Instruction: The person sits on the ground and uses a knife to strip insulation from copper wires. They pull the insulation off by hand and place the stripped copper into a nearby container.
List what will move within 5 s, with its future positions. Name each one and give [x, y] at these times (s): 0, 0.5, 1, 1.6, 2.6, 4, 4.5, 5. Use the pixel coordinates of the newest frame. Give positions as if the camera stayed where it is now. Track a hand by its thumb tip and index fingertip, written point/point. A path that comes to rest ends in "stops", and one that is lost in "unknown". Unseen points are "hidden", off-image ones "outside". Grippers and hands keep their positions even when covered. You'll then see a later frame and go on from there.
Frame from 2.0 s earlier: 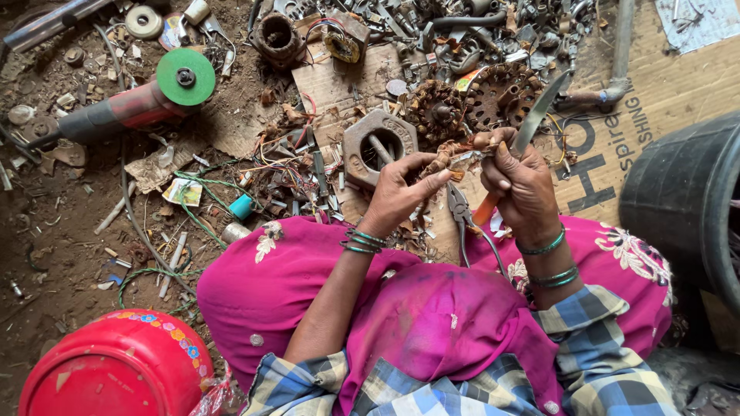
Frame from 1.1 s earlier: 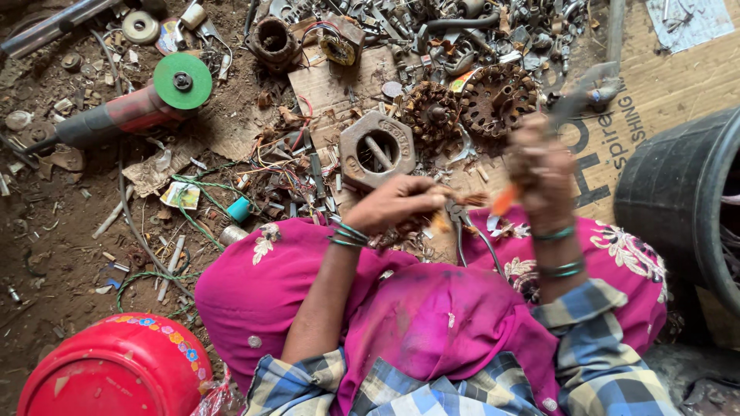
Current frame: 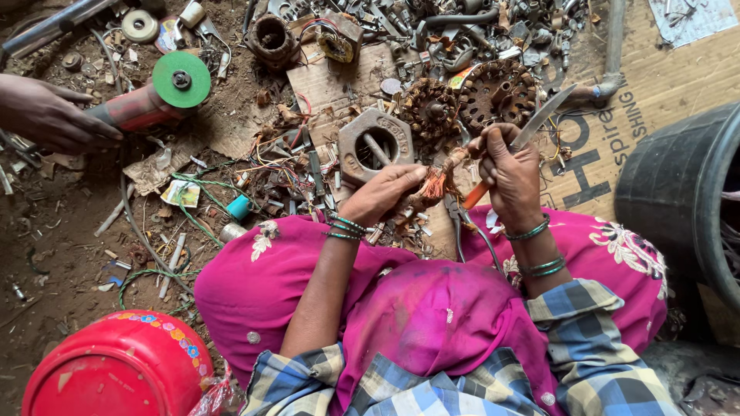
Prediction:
knife with orange handle: [517, 146] [517, 141] [548, 132] [539, 151] [504, 156] [521, 154] [547, 165] [492, 161]
copper wire bundle with brown insulation: [451, 168] [462, 189] [485, 139] [479, 148] [443, 172] [468, 164] [478, 205] [421, 195]
clump of bare copper strands: hidden hidden [383, 119] [276, 116] outside hidden hidden hidden
left hand: [428, 167]/[437, 182] [440, 211]/[453, 202] [371, 141]/[368, 135] [269, 128]/[290, 126] outside [446, 207]/[431, 181] [447, 217]/[447, 216] [407, 206]/[406, 191]
right hand: [494, 130]/[485, 136] [507, 136]/[494, 142] [531, 113]/[526, 120] [534, 125]/[526, 133] [491, 142]/[487, 141] [519, 132]/[509, 138] [546, 152]/[534, 150] [472, 152]/[462, 147]

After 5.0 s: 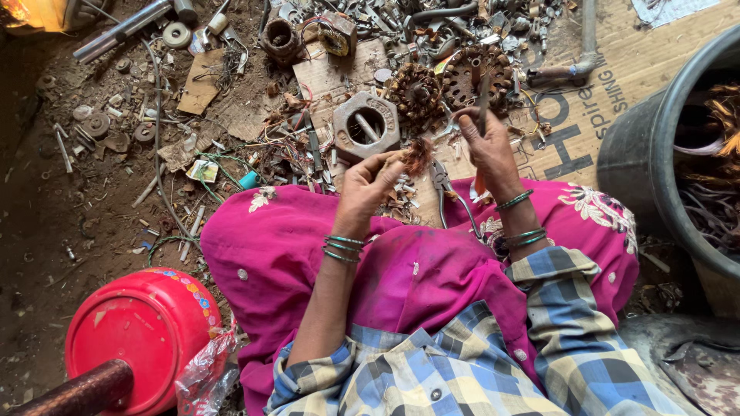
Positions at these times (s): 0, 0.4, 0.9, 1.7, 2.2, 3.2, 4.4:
knife with orange handle: [482, 129] [449, 154] [450, 151] [448, 184] [437, 190] [447, 156] [435, 164]
copper wire bundle with brown insulation: [412, 157] [415, 165] [405, 158] [399, 175] [390, 165] [406, 161] [402, 163]
left hand: [398, 166]/[400, 156] [384, 162]/[394, 168] [380, 151]/[378, 153] [386, 185]/[382, 168] [372, 156]/[371, 150] [393, 176]/[388, 151] [377, 167]/[367, 156]
right hand: [461, 120]/[454, 119] [428, 174]/[421, 161] [427, 169]/[431, 178] [426, 177]/[413, 168] [414, 181]/[401, 170] [426, 165]/[421, 162] [419, 161]/[415, 173]

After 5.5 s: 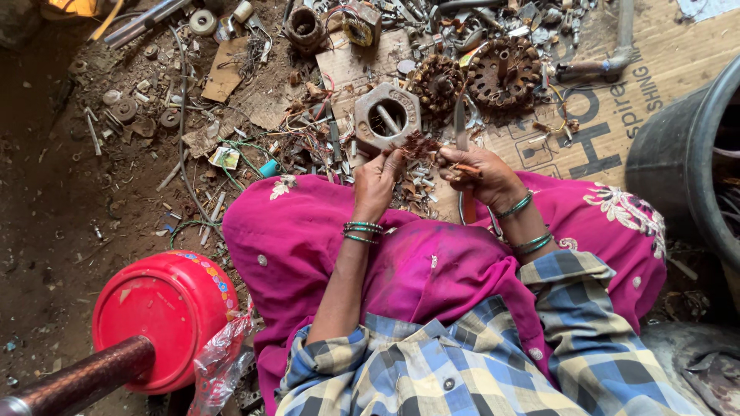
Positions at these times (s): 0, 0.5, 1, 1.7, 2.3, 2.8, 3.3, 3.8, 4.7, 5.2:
knife with orange handle: [462, 156] [462, 151] [487, 124] [459, 156] [497, 131] [477, 136] [466, 162] [456, 164] [465, 176] [456, 178]
copper wire bundle with brown insulation: [423, 150] [424, 153] [407, 150] [430, 162] [457, 164] [427, 155] [431, 170] [422, 135] [424, 163] [420, 174]
left hand: [398, 151]/[400, 158] [413, 160]/[432, 175] [401, 163]/[409, 173] [415, 169]/[427, 187] [455, 190]/[447, 199] [415, 178]/[409, 169] [415, 184]/[418, 165] [375, 158]/[368, 140] [386, 173]/[378, 141] [399, 194]/[394, 182]
right hand: [451, 149]/[444, 155] [451, 139]/[442, 148] [451, 133]/[451, 119] [437, 154]/[444, 141] [474, 124]/[470, 138] [457, 137]/[449, 123] [441, 186]/[431, 153] [437, 159]/[442, 147] [437, 170]/[425, 157] [432, 175]/[416, 167]

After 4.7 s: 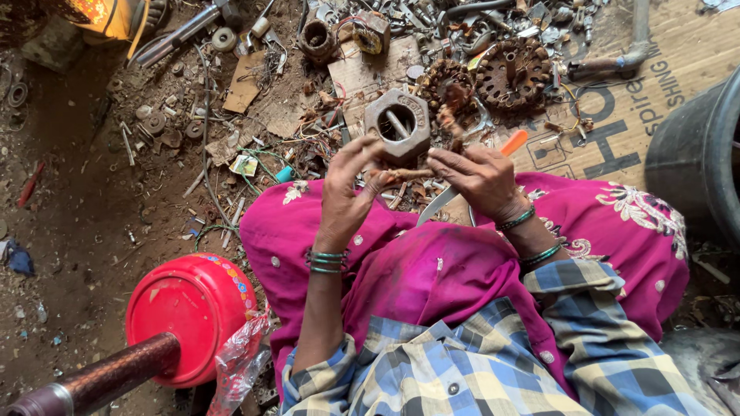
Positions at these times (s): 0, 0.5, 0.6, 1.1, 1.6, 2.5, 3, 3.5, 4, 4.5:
knife with orange handle: [469, 177] [462, 179] [461, 179] [467, 180] [467, 170] [451, 172] [448, 177] [446, 180] [454, 163] [456, 184]
copper wire bundle with brown insulation: [428, 165] [425, 176] [425, 177] [429, 176] [429, 178] [416, 177] [414, 178] [414, 181] [415, 167] [422, 193]
left hand: [390, 175]/[382, 144] [405, 196]/[401, 184] [405, 192]/[400, 184] [396, 183]/[398, 202] [418, 195]/[411, 203] [389, 182]/[386, 175] [399, 188]/[394, 184] [398, 189]/[394, 186] [404, 188]/[386, 155] [408, 189]/[402, 176]
right hand: [442, 171]/[429, 159] [438, 177]/[422, 169] [437, 176]/[422, 168] [440, 175]/[424, 166] [443, 167]/[436, 159] [432, 175]/[430, 163] [429, 180]/[429, 164] [427, 184]/[426, 168] [428, 175]/[424, 170] [429, 198]/[424, 206]

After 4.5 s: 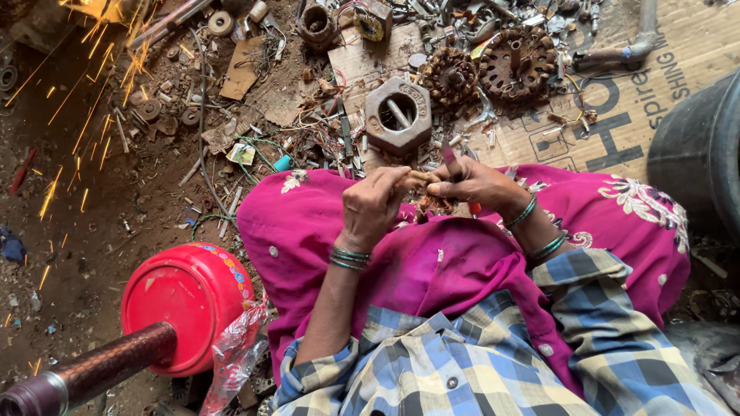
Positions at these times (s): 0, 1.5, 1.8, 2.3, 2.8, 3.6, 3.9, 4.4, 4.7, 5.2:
knife with orange handle: [459, 176] [469, 155] [478, 145] [470, 156] [473, 161] [474, 149] [464, 155] [451, 165] [464, 159] [449, 174]
copper wire bundle with brown insulation: [424, 185] [414, 150] [433, 163] [425, 169] [427, 167] [432, 168] [418, 161] [410, 171] [405, 186] [414, 175]
left hand: [411, 180]/[404, 167] [414, 145]/[419, 132] [433, 170]/[430, 163] [420, 174]/[412, 168] [429, 170]/[423, 163] [435, 180]/[429, 159] [418, 167]/[424, 167] [403, 160]/[407, 161] [391, 155]/[400, 157] [419, 164]/[426, 158]
right hand: [431, 190]/[425, 198] [437, 157]/[431, 150] [442, 155]/[437, 142] [438, 152]/[434, 154] [430, 160]/[436, 155] [432, 158]/[436, 157] [440, 150]/[431, 148] [422, 164]/[426, 158] [421, 165]/[421, 157] [426, 161]/[432, 169]

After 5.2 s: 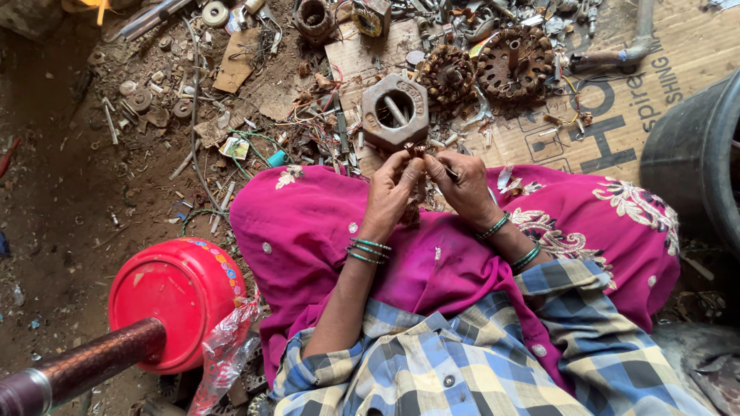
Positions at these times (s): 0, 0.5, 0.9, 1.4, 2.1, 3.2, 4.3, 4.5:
knife with orange handle: [449, 173] [439, 183] [423, 206] [446, 168] [436, 194] [450, 163] [468, 159] [469, 160]
copper wire bundle with brown insulation: [414, 173] [400, 180] [389, 181] [399, 182] [401, 178] [410, 182] [395, 177] [398, 179]
left hand: [419, 162]/[426, 157] [399, 141]/[407, 145] [380, 149]/[387, 155] [378, 152]/[387, 149] [399, 168]/[399, 166] [394, 158]/[401, 150] [390, 160]/[392, 151] [395, 164]/[396, 154]
right hand: [426, 159]/[432, 167] [415, 168]/[424, 177] [397, 194]/[414, 202] [425, 163]/[420, 179] [413, 177]/[425, 183] [430, 150]/[425, 161] [432, 160]/[441, 151] [430, 167]/[437, 156]

